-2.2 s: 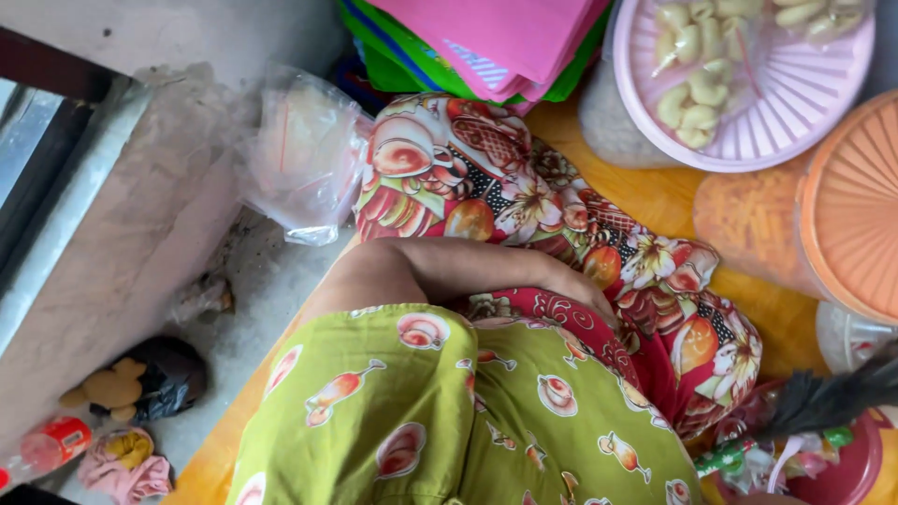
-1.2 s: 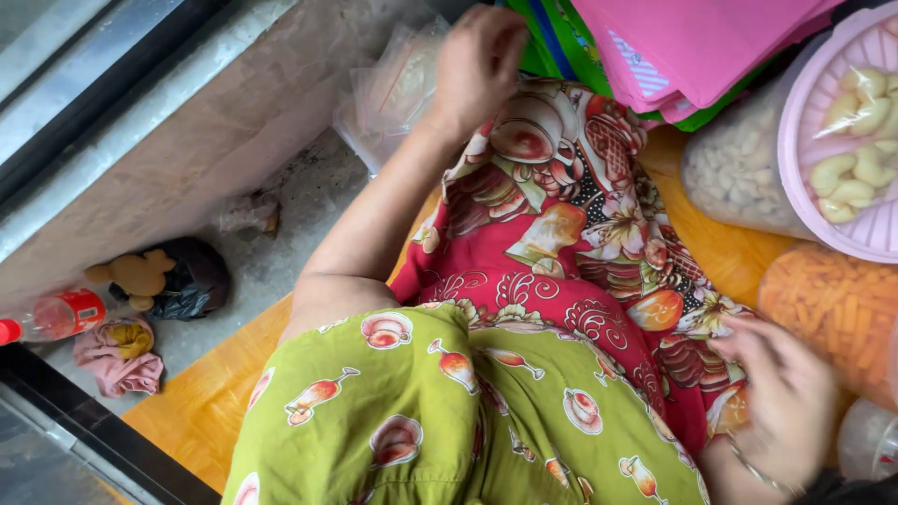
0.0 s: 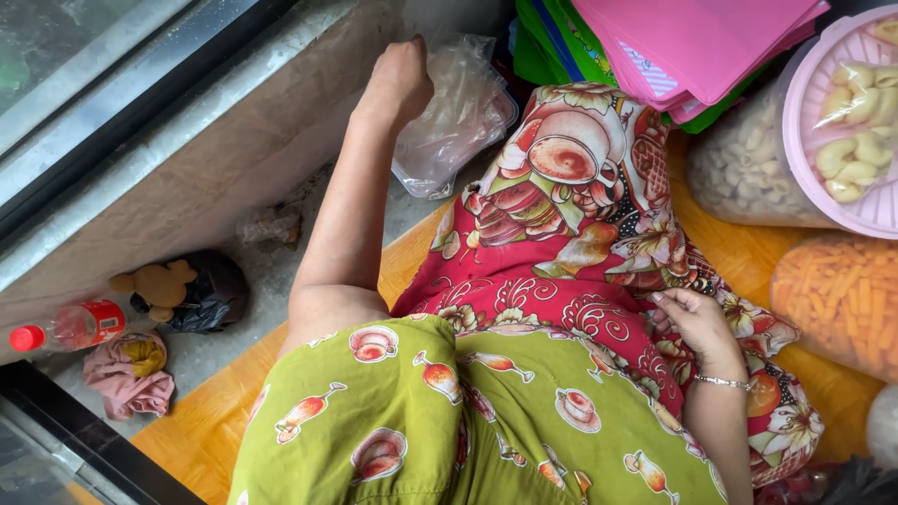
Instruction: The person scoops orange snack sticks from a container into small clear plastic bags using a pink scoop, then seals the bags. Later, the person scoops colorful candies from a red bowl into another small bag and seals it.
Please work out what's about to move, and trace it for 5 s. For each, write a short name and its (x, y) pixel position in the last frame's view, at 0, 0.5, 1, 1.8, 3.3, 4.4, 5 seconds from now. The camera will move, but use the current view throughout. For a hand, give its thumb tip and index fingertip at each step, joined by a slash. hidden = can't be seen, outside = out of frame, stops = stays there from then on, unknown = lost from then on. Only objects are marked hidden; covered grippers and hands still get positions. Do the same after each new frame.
small clear zip bag: hidden (542, 89) (756, 224) (771, 345) (775, 317) (761, 298) (751, 312)
left hand: (402, 78)/(414, 74) (550, 46)/(567, 46) (804, 281)/(801, 211) (847, 341)/(831, 324) (757, 336)/(799, 293) (753, 318)/(790, 287) (740, 329)/(780, 302)
right hand: (657, 300)/(653, 304) (685, 299)/(680, 290) (754, 294)/(787, 271) (881, 343)/outside (896, 269)/outside outside outside

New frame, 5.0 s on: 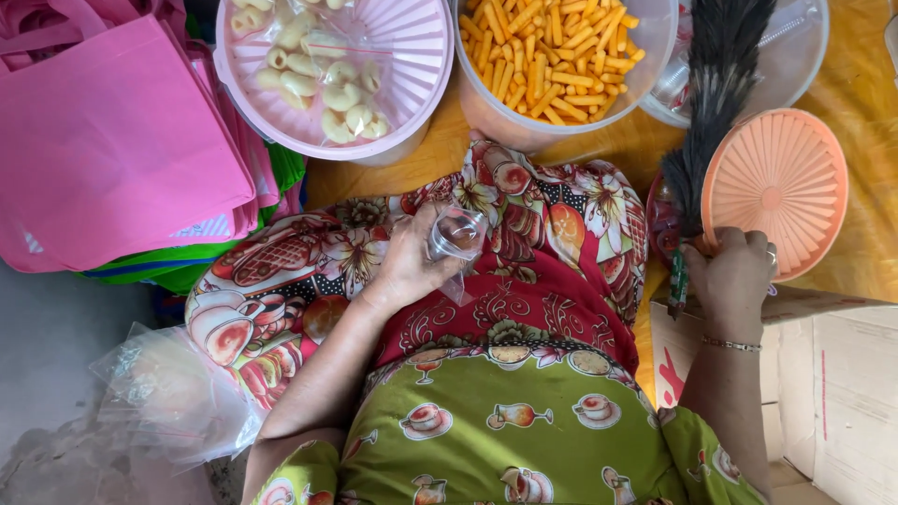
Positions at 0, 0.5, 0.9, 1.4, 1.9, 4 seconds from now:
round orange ribbed lid: (775, 195) (773, 197) (773, 197) (773, 197) (774, 192) (615, 237)
right hand: (687, 248)/(717, 235) (824, 249)/(824, 253) unknown

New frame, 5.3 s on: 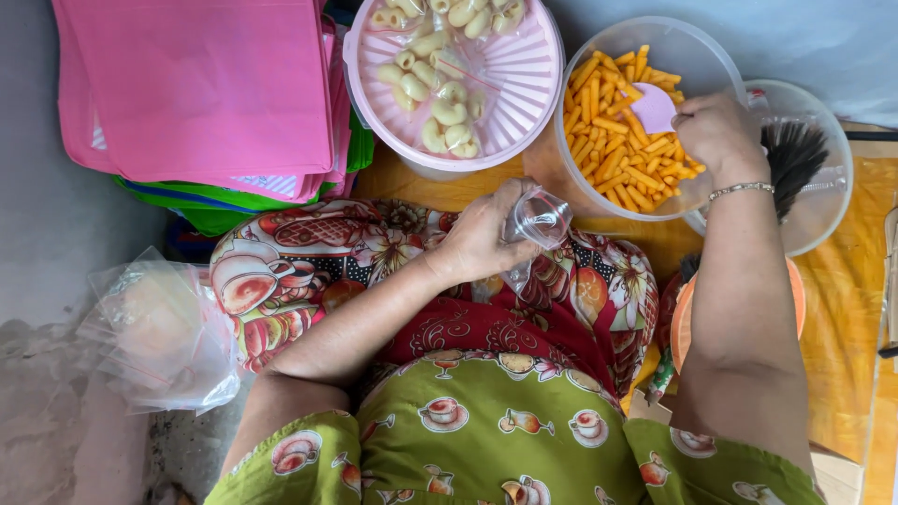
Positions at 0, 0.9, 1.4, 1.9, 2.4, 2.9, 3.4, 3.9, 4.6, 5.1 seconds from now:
small clear zip bag: (535, 227) (539, 233) (626, 148) (692, 108) (656, 107) (643, 119) (644, 124) (646, 118) (646, 135) (645, 122)
pink plastic scoop: (654, 109) (624, 118) (689, 82) (771, 54) (706, 102) (687, 123) (658, 131) (710, 97) (688, 96) (688, 92)
left hand: (542, 248)/(537, 191) (552, 251)/(547, 203) (636, 179)/(623, 111) (708, 125)/(685, 63) (677, 131)/(650, 64) (654, 137)/(630, 104) (647, 146)/(633, 97) (655, 141)/(632, 88) (656, 144)/(631, 99) (660, 137)/(625, 89)
right hand: (684, 118)/(667, 117) (638, 123)/(633, 121) (715, 104)/(707, 100) (825, 82)/(821, 92) (726, 134)/(730, 121) (679, 137)/(689, 152) (675, 133)/(662, 145) (735, 120)/(732, 110) (742, 108)/(734, 85) (715, 126)/(702, 114)

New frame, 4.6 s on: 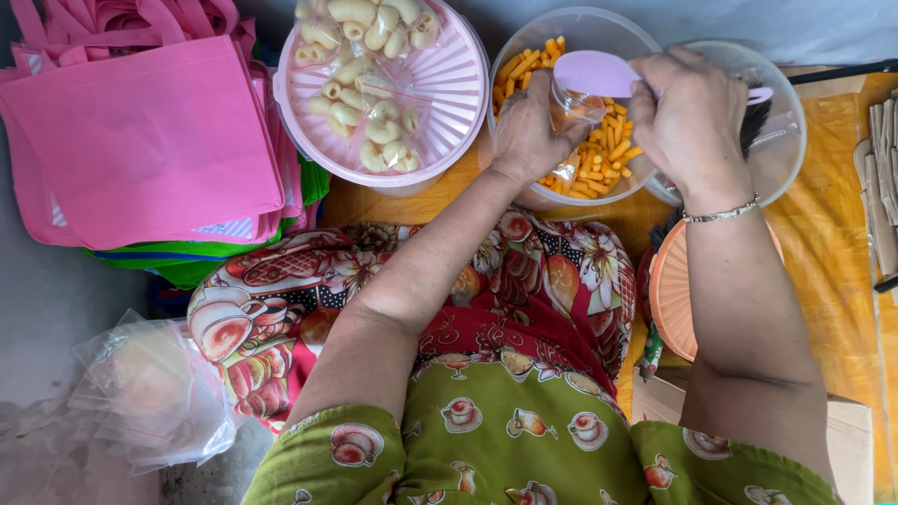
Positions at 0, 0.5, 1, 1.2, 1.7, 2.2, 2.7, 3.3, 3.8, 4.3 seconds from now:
pink plastic scoop: (599, 74) (618, 68) (594, 105) (591, 96) (599, 97) (648, 47) (609, 88) (647, 83) (614, 102) (593, 111)
left hand: (585, 125)/(554, 86) (586, 118)/(546, 78) (580, 122)/(548, 83) (581, 123)/(550, 86) (592, 124)/(555, 79) (587, 127)/(555, 89) (588, 131)/(552, 72) (576, 127)/(560, 90) (583, 125)/(554, 65) (577, 126)/(549, 62)
right hand: (650, 77)/(639, 57) (650, 96)/(637, 87) (620, 124)/(607, 119) (600, 105)/(600, 118) (619, 106)/(611, 108) (674, 73)/(664, 66) (649, 103)/(642, 84) (666, 111)/(681, 98) (632, 127)/(632, 128) (596, 122)/(603, 137)

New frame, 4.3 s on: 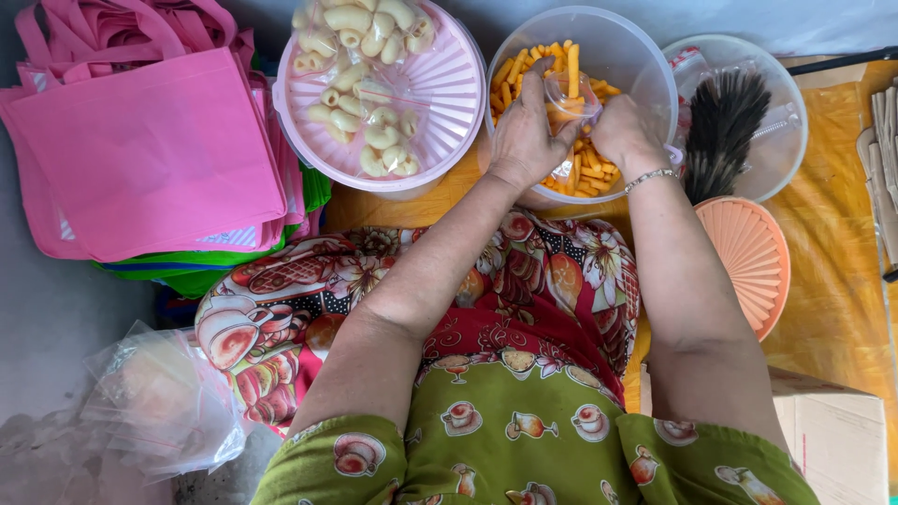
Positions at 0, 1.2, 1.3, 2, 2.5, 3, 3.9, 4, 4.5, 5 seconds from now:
small clear zip bag: (568, 108) (571, 108) (573, 107) (574, 113) hidden hidden (644, 90) (618, 106) (592, 147) (562, 174)
pink plastic scoop: (593, 108) (618, 77) (613, 81) (650, 58) (608, 96) (606, 103) (671, 34) (592, 135) (635, 119) (638, 120)
left hand: (577, 124)/(547, 61) (575, 123)/(550, 85) (574, 127)/(549, 78) (569, 131)/(564, 71) (591, 125)/(582, 70) (610, 128)/(590, 59) (566, 149)/(551, 110) (557, 152)/(545, 114) (588, 199)/(574, 96) (570, 216)/(573, 171)
right hand: (596, 120)/(603, 134) (653, 84)/(644, 84) (645, 89)/(640, 85) (651, 100)/(682, 79) (612, 130)/(619, 99) (629, 125)/(632, 116) (702, 103)/(690, 80) (633, 154)/(620, 130) (696, 142)/(665, 131) (681, 135)/(649, 135)

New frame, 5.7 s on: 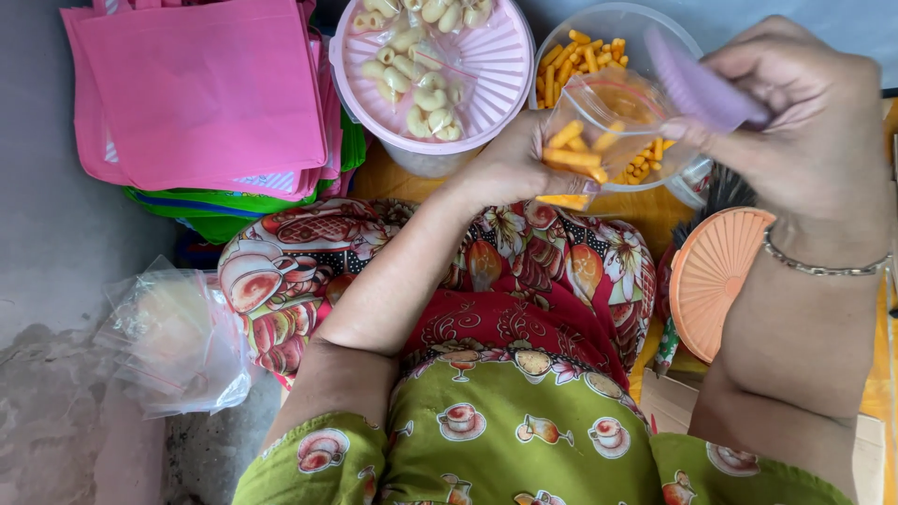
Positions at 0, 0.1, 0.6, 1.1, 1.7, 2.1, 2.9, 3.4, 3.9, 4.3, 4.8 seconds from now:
small clear zip bag: (596, 129) (585, 109) (539, 105) (550, 119) (542, 136) (529, 113) (648, 79) (643, 79) (645, 77) (656, 103) (647, 93)
pink plastic scoop: (697, 84) (729, 46) (626, 104) (629, 113) (603, 105) (609, 84) (716, 26) (713, 2) (718, 31) (671, 60) (717, 49)
left hand: (595, 195)/(600, 147) (587, 182)/(589, 113) (551, 155)/(543, 102) (558, 154)/(549, 108) (543, 174)/(544, 136) (548, 152)/(530, 87) (660, 122)/(660, 59) (650, 116)/(654, 57) (654, 112)/(663, 64) (670, 118)/(679, 110) (661, 74)/(685, 45)
right hand: (658, 122)/(685, 77) (696, 85)/(720, 66) (657, 109)/(646, 105) (641, 111)/(632, 116) (609, 118)/(599, 107) (624, 95)/(619, 86) (754, 31)/(735, 25) (757, 10)/outside (695, 62)/(707, 35) (681, 71)/(685, 71) (686, 76)/(713, 51)

